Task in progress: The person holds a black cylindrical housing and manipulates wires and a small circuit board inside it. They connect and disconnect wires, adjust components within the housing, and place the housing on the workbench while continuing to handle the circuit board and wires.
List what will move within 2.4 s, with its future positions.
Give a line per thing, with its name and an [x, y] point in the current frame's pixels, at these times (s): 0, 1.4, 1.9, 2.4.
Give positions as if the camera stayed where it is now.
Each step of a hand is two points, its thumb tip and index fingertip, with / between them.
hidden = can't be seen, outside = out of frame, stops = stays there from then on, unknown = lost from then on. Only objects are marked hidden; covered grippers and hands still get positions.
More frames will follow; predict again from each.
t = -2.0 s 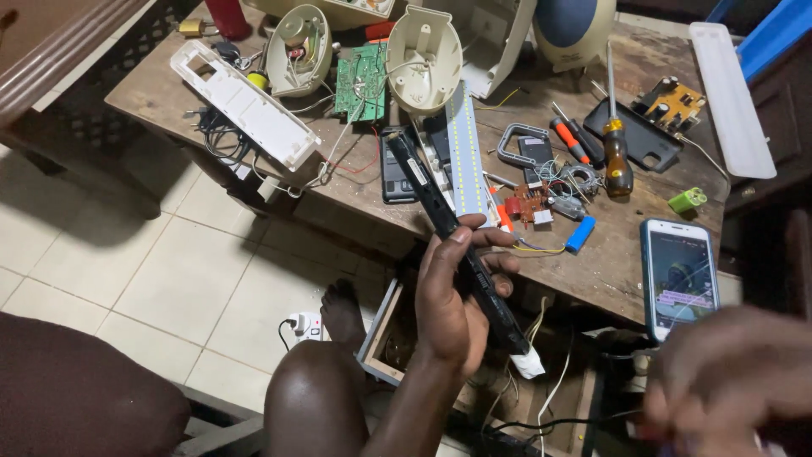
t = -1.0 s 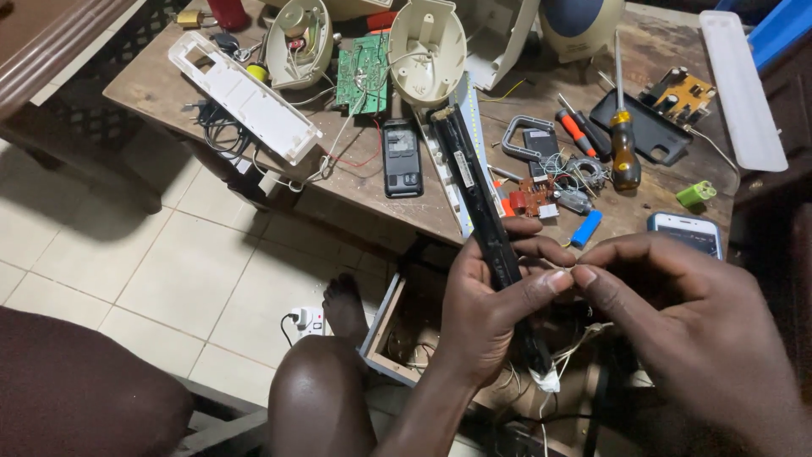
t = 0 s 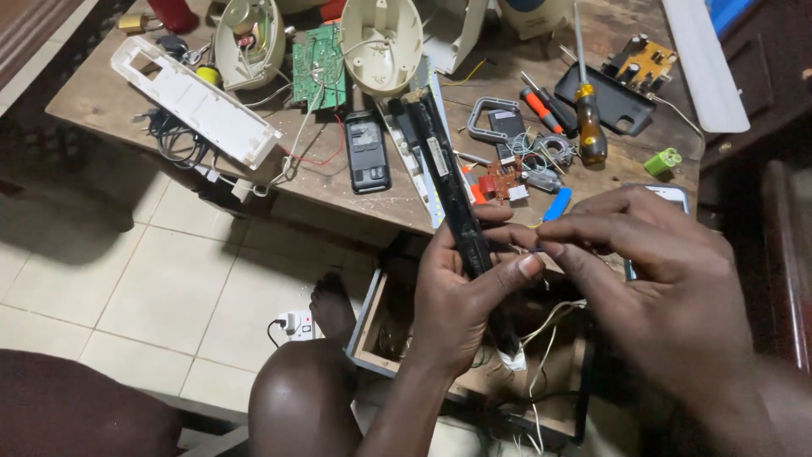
long black cylindrical battery housing: [462, 228] [445, 223] stops
thin cream wire: [553, 315] [534, 310] [528, 317] [536, 306]
left hand: [537, 261]/[508, 215] [507, 247]/[483, 217] stops
right hand: [553, 244]/[546, 227] [525, 253]/[521, 239] [533, 248]/[546, 265] [546, 240]/[542, 229]

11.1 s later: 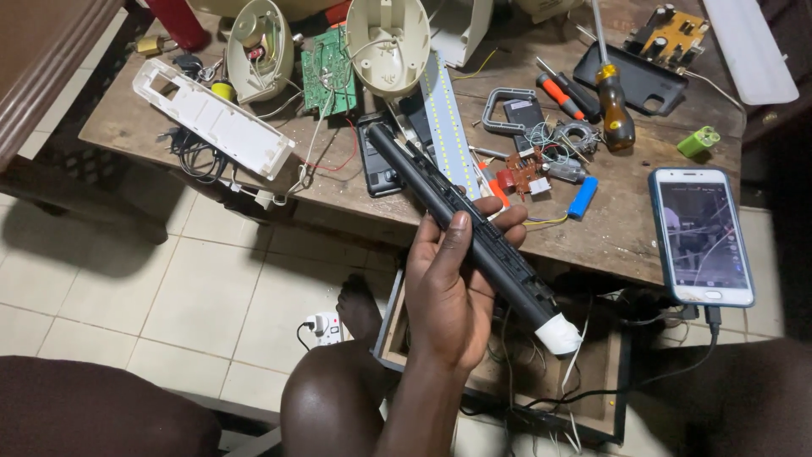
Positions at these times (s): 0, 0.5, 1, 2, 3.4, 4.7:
long black cylindrical battery housing: [469, 234] [448, 223] [386, 170] [446, 150] [461, 165] [450, 168]
small circuit board with short wires: hidden hidden hidden [532, 148] [511, 146] [493, 152]
thin cream wire: [506, 349] [493, 348] [472, 324] [472, 335] [472, 327] [470, 321]
left hand: [464, 217]/[467, 204] [458, 216]/[454, 198] [419, 190]/[405, 177] [445, 139]/[450, 157] [495, 156]/[478, 142] [473, 153]/[461, 149]

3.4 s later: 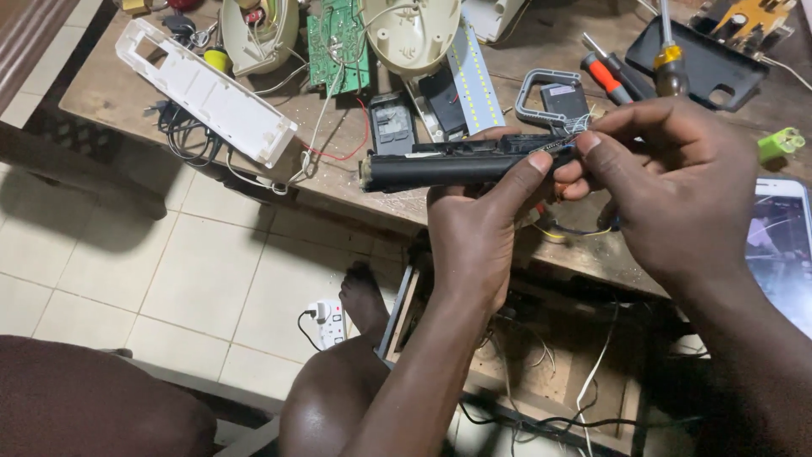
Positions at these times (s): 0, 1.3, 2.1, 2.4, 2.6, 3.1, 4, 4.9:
small circuit board with short wires: [561, 145] [537, 151] [533, 142] [535, 146] [550, 149] [564, 157] [543, 161] [548, 154]
left hand: [542, 157]/[519, 137] [514, 152]/[498, 144] [525, 153]/[495, 135] [522, 153]/[499, 142] [528, 155]/[510, 145] [529, 154]/[522, 158] [508, 148]/[520, 154] [535, 162]/[515, 133]
right hand: [577, 134]/[589, 135] [551, 150]/[559, 134] [539, 173]/[548, 155] [556, 167]/[560, 155] [597, 127]/[590, 125] [580, 160]/[567, 131] [565, 161]/[573, 150] [561, 150]/[571, 141]

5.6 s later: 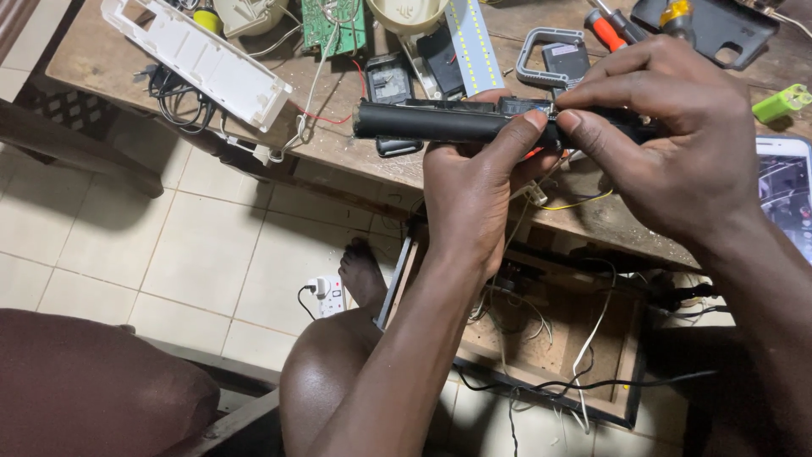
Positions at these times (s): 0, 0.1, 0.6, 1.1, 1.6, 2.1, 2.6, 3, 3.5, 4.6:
long black cylindrical battery housing: [505, 122] [502, 123] [504, 123] [499, 112] [500, 102] stops
small circuit board with short wires: [551, 112] [548, 113] [554, 112] [546, 101] [548, 100] [549, 101] [536, 99] [532, 105] stops
thin cream wire: [495, 311] [494, 312] [497, 304] [504, 262] [514, 222] [508, 229] stops
left hand: [536, 113]/[506, 99] [535, 113]/[508, 99] [534, 113]/[511, 98] [521, 99]/[505, 88] [509, 93]/[511, 85] [510, 94]/[513, 88] stops
right hand: [559, 110]/[565, 96] [557, 111]/[563, 96] [563, 113]/[574, 96] [558, 105]/[568, 94] [569, 107]/[576, 94] [573, 107]/[579, 90] [537, 108]/[554, 82] [527, 116]/[537, 104] [522, 126]/[532, 106] [528, 111]/[539, 97]

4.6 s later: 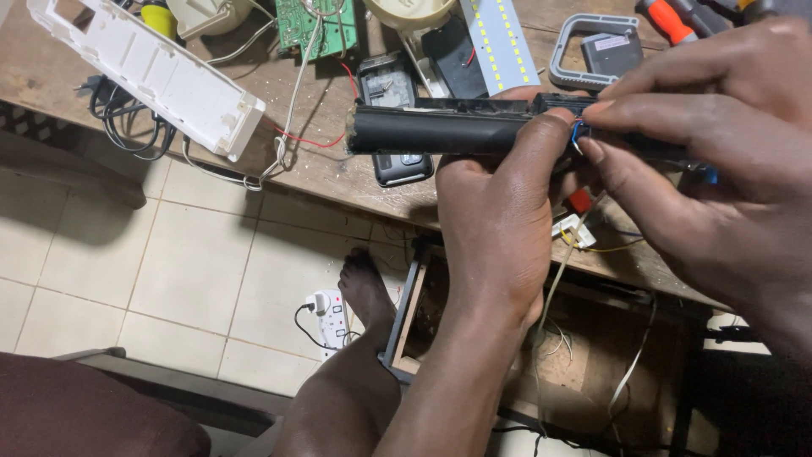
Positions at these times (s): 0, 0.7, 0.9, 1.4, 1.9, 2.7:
long black cylindrical battery housing: [546, 128] [542, 103] [514, 98] [506, 79] [510, 90] [516, 93]
small circuit board with short wires: [581, 121] [721, 81] [724, 93] [687, 132] [675, 138] [643, 157]
thin cream wire: [552, 292] [558, 298] [558, 304] [565, 307] [565, 304] [585, 373]
left hand: [562, 112]/[553, 104] [502, 84]/[510, 109] [460, 88]/[472, 121] [441, 77]/[447, 94] [353, 95]/[347, 101] [664, 190]/[637, 142]
right hand: [576, 131]/[593, 113] [757, 48]/[780, 36] [757, 70]/[765, 63] [703, 118]/[697, 125] [693, 119]/[692, 128] [652, 162]/[642, 152]

